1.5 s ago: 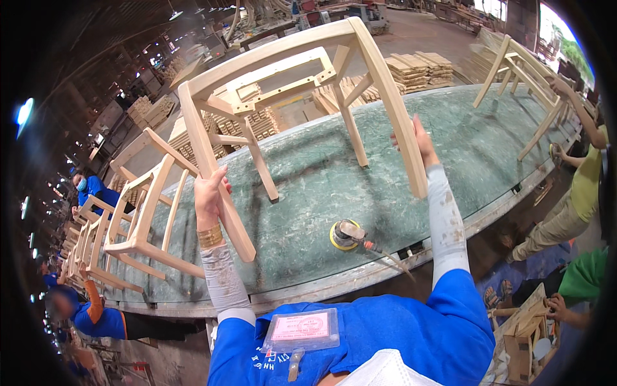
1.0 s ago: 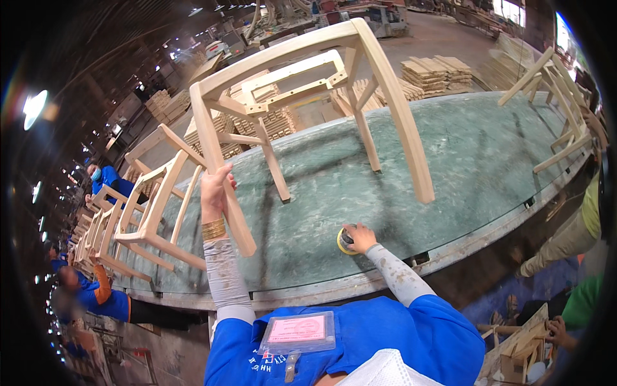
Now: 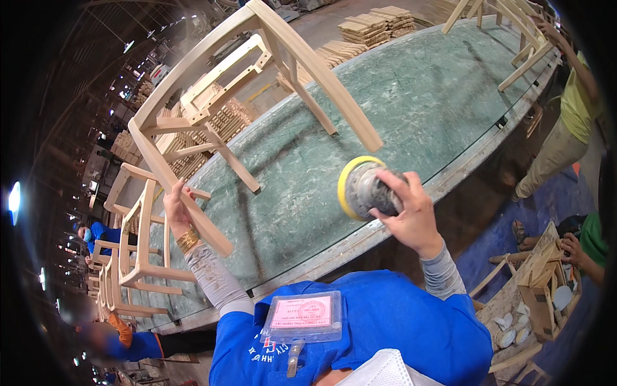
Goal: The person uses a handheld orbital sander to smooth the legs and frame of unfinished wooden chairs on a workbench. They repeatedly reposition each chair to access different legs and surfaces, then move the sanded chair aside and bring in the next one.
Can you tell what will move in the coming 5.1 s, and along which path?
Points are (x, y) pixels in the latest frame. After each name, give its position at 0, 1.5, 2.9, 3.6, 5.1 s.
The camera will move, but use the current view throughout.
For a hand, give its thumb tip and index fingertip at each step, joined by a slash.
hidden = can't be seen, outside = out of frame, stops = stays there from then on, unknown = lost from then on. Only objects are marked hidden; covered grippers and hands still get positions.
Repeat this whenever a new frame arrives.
orbital sander with yellow pad: (367, 189) (417, 139) (420, 148) (401, 141) (290, 87)
unfinished wooden chair frame: (236, 101) (241, 105) (245, 102) (236, 94) (211, 114)
left hand: (181, 177)/(180, 182) (185, 191)/(184, 194) (189, 190)/(186, 192) (196, 191)/(192, 192) (206, 191)/(202, 187)
right hand: (378, 209)/(380, 170) (407, 168)/(412, 130) (416, 173)/(423, 137) (419, 157)/(420, 120) (352, 84)/(334, 39)

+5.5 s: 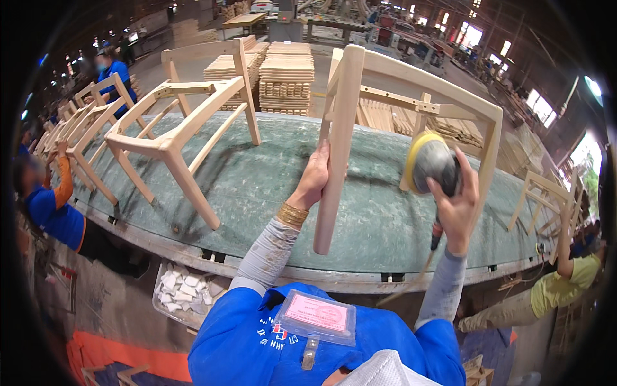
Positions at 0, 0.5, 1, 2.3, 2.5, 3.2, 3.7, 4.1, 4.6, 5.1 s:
orbital sander with yellow pad: (433, 165) (358, 111) (362, 109) (349, 50) (350, 54) (409, 72) (354, 106) (355, 128) (354, 123) (359, 115)
unfinished wooden chair frame: (397, 125) (372, 124) (372, 125) (376, 126) (377, 127) (379, 127) (375, 125) (378, 121) stops
left hand: (326, 141)/(342, 149) (335, 155)/(353, 156) (337, 157)/(356, 159) (336, 160)/(351, 155) (335, 161)/(350, 156) (333, 155)/(348, 150) (336, 160)/(351, 155) (339, 158)/(353, 153) (338, 162)/(354, 158) (339, 163)/(355, 158)
right hand: (431, 182)/(455, 150) (367, 121)/(376, 77) (367, 127)/(382, 86) (362, 59)/(358, 18) (361, 71)/(354, 28) (411, 91)/(422, 52) (364, 115)/(369, 72) (361, 140)/(374, 97) stops

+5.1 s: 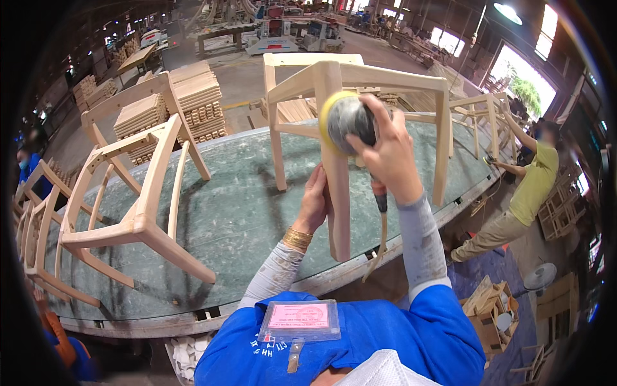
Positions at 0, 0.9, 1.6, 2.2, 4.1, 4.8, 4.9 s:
orbital sander with yellow pad: (348, 123) (342, 120) (358, 78) (364, 197) (301, 281) (263, 251) (263, 251)
unfinished wooden chair frame: (347, 121) (326, 116) (326, 124) (329, 110) (309, 117) (346, 118) (364, 132)
left hand: (323, 169)/(332, 159) (326, 169)/(336, 159) (326, 160)/(337, 150) (317, 134)/(330, 125) (351, 146)/(339, 128) (367, 225)/(347, 204) (367, 234)/(348, 212)
right hand: (355, 143)/(365, 100) (353, 124)/(362, 83) (362, 82)/(378, 45) (372, 206)/(387, 166) (310, 287)/(310, 261) (460, 177)/(468, 170) (460, 173)/(460, 167)

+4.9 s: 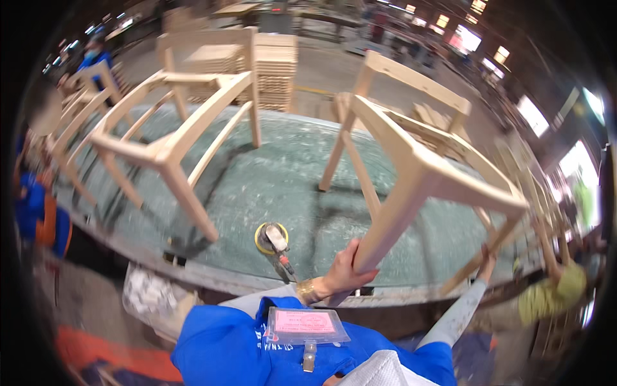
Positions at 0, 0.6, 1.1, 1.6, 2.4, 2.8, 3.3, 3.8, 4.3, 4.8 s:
orbital sander with yellow pad: (272, 238) (272, 238) (272, 238) (272, 238) (272, 238) (267, 240) (240, 207) (181, 34) (180, 69) (232, 92)
unfinished wooden chair frame: (416, 169) (468, 192) (503, 192) stops
unfinished wooden chair frame: (181, 121) (181, 121) (181, 121) (145, 123) (213, 124) (231, 92) (228, 83) (220, 87) (240, 89) (275, 90)
left hand: (377, 269)/(368, 240) (435, 239)/(429, 230) (219, 239)/(199, 230) (206, 213)/(189, 212) (158, 173)/(166, 176) (158, 137)/(168, 147) (150, 123)/(171, 135) (159, 129)/(177, 143) (154, 137)/(173, 147) (146, 137)/(164, 154)
right hand: (482, 244)/(484, 239) (511, 236)/(513, 233) (387, 164)/(378, 157) (232, 57)/(242, 52) (365, 105)/(382, 97) (266, 245)/(271, 220) (250, 222)/(251, 190) (190, 47)/(190, 9) (183, 81)/(179, 43) (234, 98)/(247, 51)

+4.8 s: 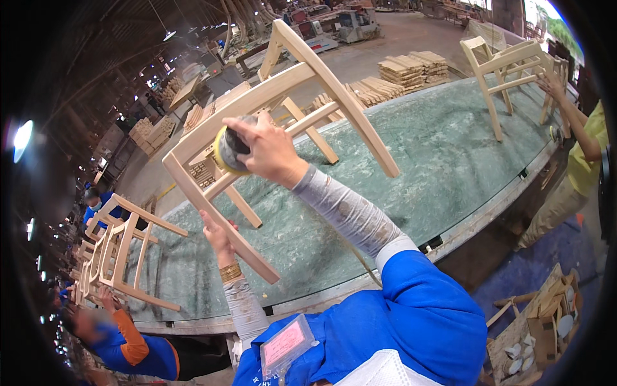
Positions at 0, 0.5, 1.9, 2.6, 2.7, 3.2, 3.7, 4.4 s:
orbital sander with yellow pad: (236, 147) (299, 82) (324, 150) (364, 163) (386, 181) (431, 199) (346, 59) (324, 46)
left hand: (199, 212)/(220, 217) (216, 216)/(207, 216) (213, 207)/(206, 207) (213, 210)/(206, 209) (214, 207)/(206, 207) (193, 201)/(202, 207) (218, 218)/(218, 221) (225, 220)/(223, 222)
right hand: (241, 149)/(227, 116) (290, 93)/(287, 66) (323, 173)/(314, 137) (366, 173)/(366, 141) (387, 192)/(389, 160) (431, 210)/(438, 184) (349, 70)/(348, 40) (332, 50)/(326, 20)

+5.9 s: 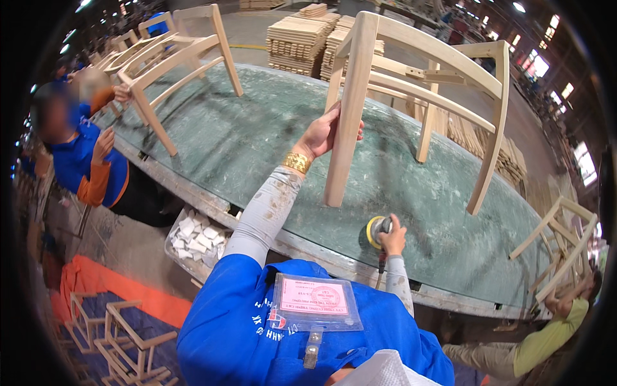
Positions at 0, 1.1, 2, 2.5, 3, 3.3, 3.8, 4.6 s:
orbital sander with yellow pad: (381, 232) (356, 137) (377, 54) (363, 55) (453, 154) (368, 242) (354, 239) (345, 221)
unfinished wooden chair frame: (419, 92) (399, 89) (404, 91) (401, 87) (409, 86) (416, 95) (420, 95) (404, 105)
left hand: (338, 104)/(358, 105) (339, 128)/(365, 132) (346, 129)/(367, 133) (350, 129)/(368, 130) (351, 125)/(368, 126) (350, 123)/(368, 124) (355, 120)/(370, 124) (365, 125)/(377, 134)
right hand: (382, 233)/(393, 211) (358, 151)/(376, 116) (380, 73)/(388, 37) (370, 79)/(366, 41) (446, 162)/(475, 145) (371, 248)/(388, 228) (357, 245)/(370, 227) (340, 239)/(351, 214)

